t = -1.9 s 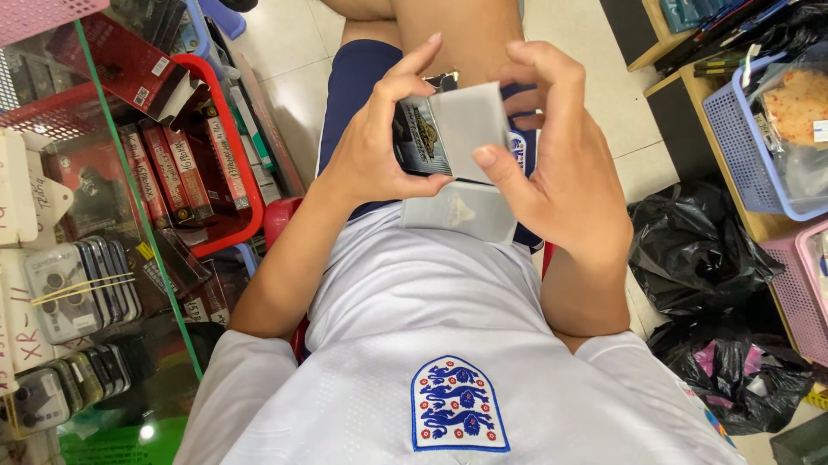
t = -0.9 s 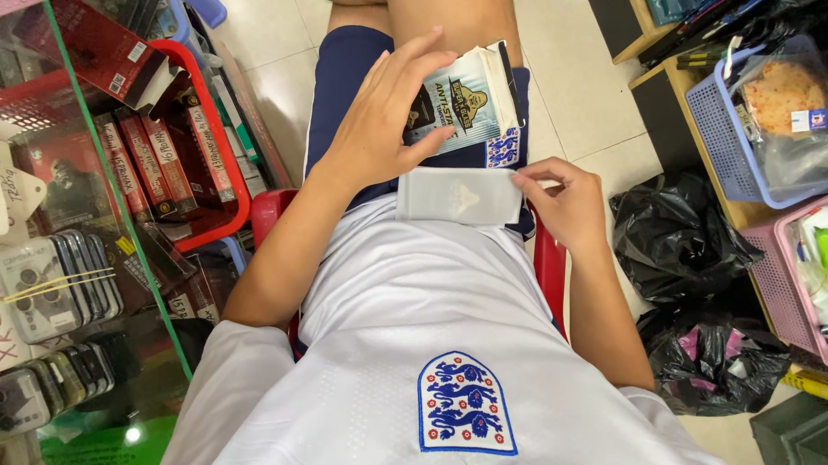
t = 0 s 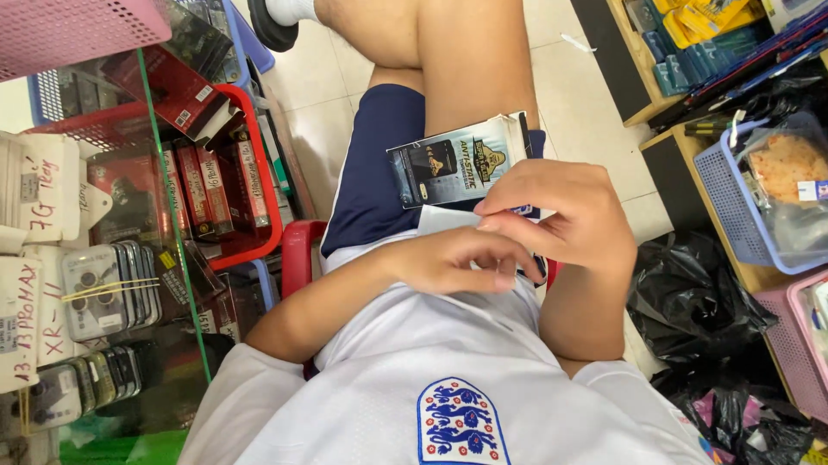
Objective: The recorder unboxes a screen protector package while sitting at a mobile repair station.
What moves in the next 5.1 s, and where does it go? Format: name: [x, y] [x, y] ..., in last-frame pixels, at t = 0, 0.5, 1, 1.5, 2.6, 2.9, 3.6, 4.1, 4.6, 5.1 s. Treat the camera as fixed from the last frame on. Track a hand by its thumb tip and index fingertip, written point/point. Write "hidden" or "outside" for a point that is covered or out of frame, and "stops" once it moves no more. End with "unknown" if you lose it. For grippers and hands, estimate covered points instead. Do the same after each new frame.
white translucent sleeve: [472, 294] [400, 324] [454, 220] [456, 214] [434, 212] [410, 175] [370, 131] [425, 163] [451, 187] [456, 188]
black Super Glass screen protector: hidden hidden hidden hidden [477, 221] [454, 197] [421, 139] [474, 176] [500, 196] [621, 157]
left hand: [502, 273]/[504, 271] [425, 361]/[444, 338] [453, 199]/[440, 187] [463, 255]/[473, 233] [439, 241]/[498, 197] [411, 231]/[488, 205] [366, 148]/[434, 130] [420, 172]/[486, 186] [459, 205]/[482, 192] [444, 185]/[455, 172]
right hand: [486, 219]/[491, 204] [507, 213]/[509, 198] [481, 210]/[479, 188] [498, 201]/[500, 191] [513, 151]/[507, 146] [532, 163]/[520, 115] [420, 276]/[383, 204] [520, 215]/[463, 127] [540, 157]/[546, 131] [711, 171]/[752, 145]

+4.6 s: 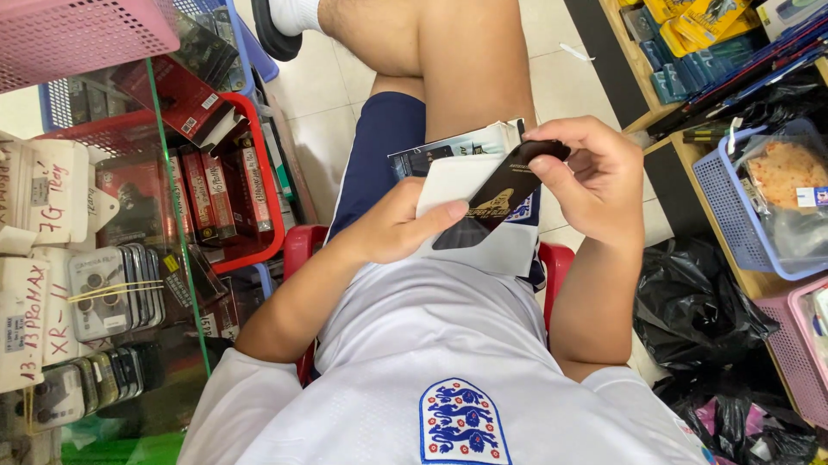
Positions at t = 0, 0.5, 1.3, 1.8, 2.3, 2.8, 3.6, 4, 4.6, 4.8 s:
anti-static screen protector box: [455, 149] [455, 149] [455, 149] [455, 149] [455, 149] [455, 149] [490, 168] [468, 176] [446, 174] [446, 174]
white translucent sleeve: [450, 189] [455, 189] [438, 196] [455, 186] [453, 198] [440, 175] [619, 131] [561, 163] [539, 202] [538, 197]
black Super Glass screen protector: [499, 196] [618, 156] [611, 130] [579, 148] [530, 151] [481, 137] hidden hidden hidden hidden
left hand: [458, 205]/[482, 193] [444, 186]/[454, 174] [443, 196]/[454, 174] [453, 187]/[452, 179] [451, 187]/[454, 177] [428, 156]/[432, 145] [487, 210]/[516, 139] [473, 208]/[479, 121] [455, 198]/[466, 117] [459, 203]/[456, 144]
right hand: [538, 157]/[544, 132] [708, 167]/[749, 140] [702, 121]/[729, 116] [665, 150]/[713, 133] [578, 124]/[617, 108] [521, 145]/[529, 123] [661, 148]/[686, 139] [605, 184]/[639, 179] [565, 222]/[594, 213] [571, 212]/[599, 197]

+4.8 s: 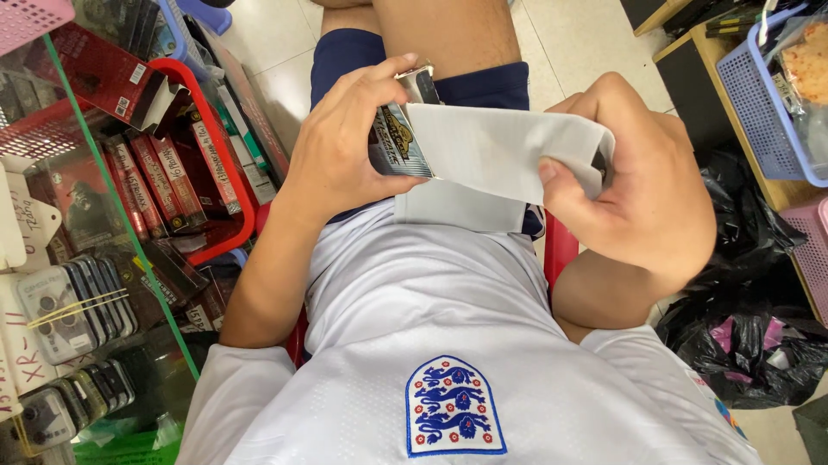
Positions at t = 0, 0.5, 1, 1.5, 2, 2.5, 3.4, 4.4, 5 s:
anti-static screen protector box: [396, 136] [412, 140] [401, 117] [398, 125] [388, 181] stops
white translucent sleeve: [505, 150] [465, 132] hidden hidden hidden hidden hidden hidden hidden
white translucent sleeve: [459, 207] [459, 207] [456, 201] [501, 181] [455, 187] [439, 188] [393, 148] [291, 95] [329, 99]
black screen protector: hidden hidden hidden hidden hidden hidden [530, 196] [350, 106] [379, 120]
left hand: [423, 165]/[403, 96] [428, 182]/[423, 90] [442, 169]/[423, 61] [441, 147]/[431, 85] [454, 214]/[486, 167] [437, 201]/[469, 159] [373, 168]/[450, 132] [295, 103]/[386, 79] [333, 109]/[391, 91]
right hand: [545, 163]/[575, 143] [469, 149]/[494, 69] [481, 209]/[514, 159] [553, 167]/[574, 135] [457, 177]/[493, 149] [491, 170]/[493, 167] [635, 111]/[616, 107] [369, 270]/[328, 207] [407, 206]/[352, 144]

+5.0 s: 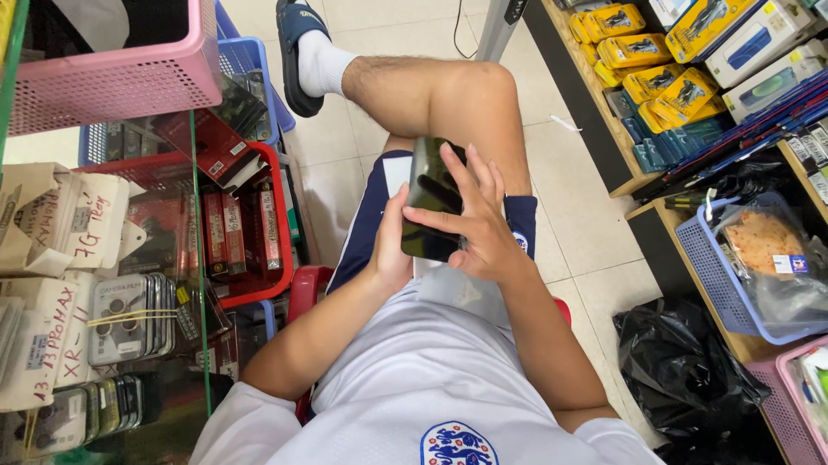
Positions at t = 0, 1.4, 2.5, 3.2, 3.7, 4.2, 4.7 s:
anti-static screen protector box: [500, 215] [500, 215] [500, 215] [500, 215] [500, 215] [468, 210] [449, 208]
white translucent sleeve: [397, 178] [453, 242] [443, 228] [438, 218] [489, 234] [575, 170] [544, 232]
black screen protector: [435, 199] [554, 215] [478, 198] hidden hidden hidden hidden
left hand: [398, 186]/[442, 181] [453, 237]/[454, 224] [448, 218]/[448, 208] [445, 211]/[449, 202] [484, 206]/[488, 200] [466, 247]/[488, 193] [441, 250]/[427, 209]
right hand: [453, 262]/[411, 212] [598, 217]/[656, 195] [509, 207]/[521, 181] [464, 242]/[466, 214] [515, 234]/[521, 218] [594, 210]/[606, 199] [570, 260]/[576, 253]

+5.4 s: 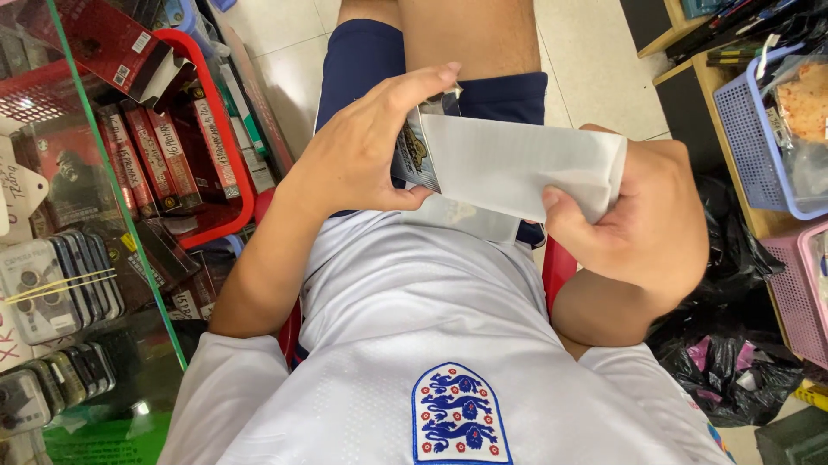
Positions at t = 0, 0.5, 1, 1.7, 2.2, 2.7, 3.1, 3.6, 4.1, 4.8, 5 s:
anti-static screen protector box: [414, 145] [432, 159] [445, 132] [433, 209] stops
white translucent sleeve: [463, 217] [463, 217] [471, 206] [441, 212] [473, 219] [450, 186] [451, 190] [373, 114] [332, 67] [396, 122] [423, 133]
black Super Glass screen protector: hidden hidden hidden hidden hidden [540, 151] [489, 204] [428, 128] [382, 99] [437, 162] [456, 165]
left hand: [427, 184]/[441, 88] [433, 208]/[455, 77] [434, 188]/[460, 63] [440, 262]/[482, 229] [464, 259]/[512, 210] [449, 209]/[487, 192] [454, 216]/[495, 168] [348, 140]/[459, 121] [314, 98]/[408, 72] [390, 130]/[468, 162] [414, 155]/[475, 194]
right hand: [550, 193]/[555, 180] [546, 231]/[559, 143] [506, 213]/[526, 188] [468, 194]/[459, 164] [537, 178]/[527, 185] [572, 133]/[576, 117] [559, 115]/[543, 126] [498, 182]/[513, 70] [377, 276]/[344, 197] [496, 137]/[429, 51] [510, 93]/[484, 42]

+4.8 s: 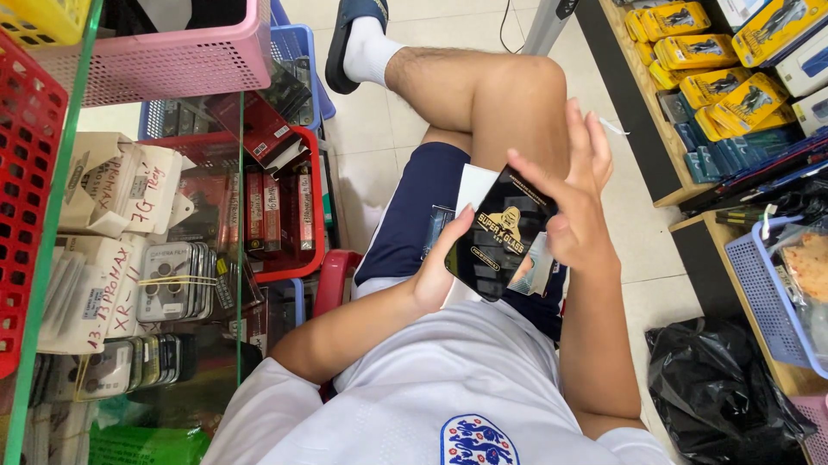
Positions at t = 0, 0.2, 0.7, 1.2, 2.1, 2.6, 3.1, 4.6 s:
anti-static screen protector box: [524, 269] [524, 269] [524, 269] [524, 269] [524, 269] [524, 269] [524, 269] [496, 210]
white translucent sleeve: [474, 200] [491, 212] [469, 235] [466, 240] [470, 235] [470, 225] [566, 206] [582, 214]
black Super Glass screen protector: [502, 232] [515, 239] [576, 234] [600, 216] [557, 207] [494, 199] hidden hidden
left hand: [468, 205]/[524, 238] [482, 226]/[524, 266] [483, 228]/[487, 219] [484, 238]/[482, 221] [484, 229]/[487, 215] [475, 215]/[476, 204] [515, 240]/[513, 189] [497, 245]/[499, 192]
right hand: [555, 218]/[509, 157] [566, 192]/[549, 157] [629, 224]/[647, 208] [685, 225]/[721, 216] [613, 193]/[663, 173] [514, 226]/[511, 197] [587, 210]/[609, 201] [613, 222]/[640, 221]

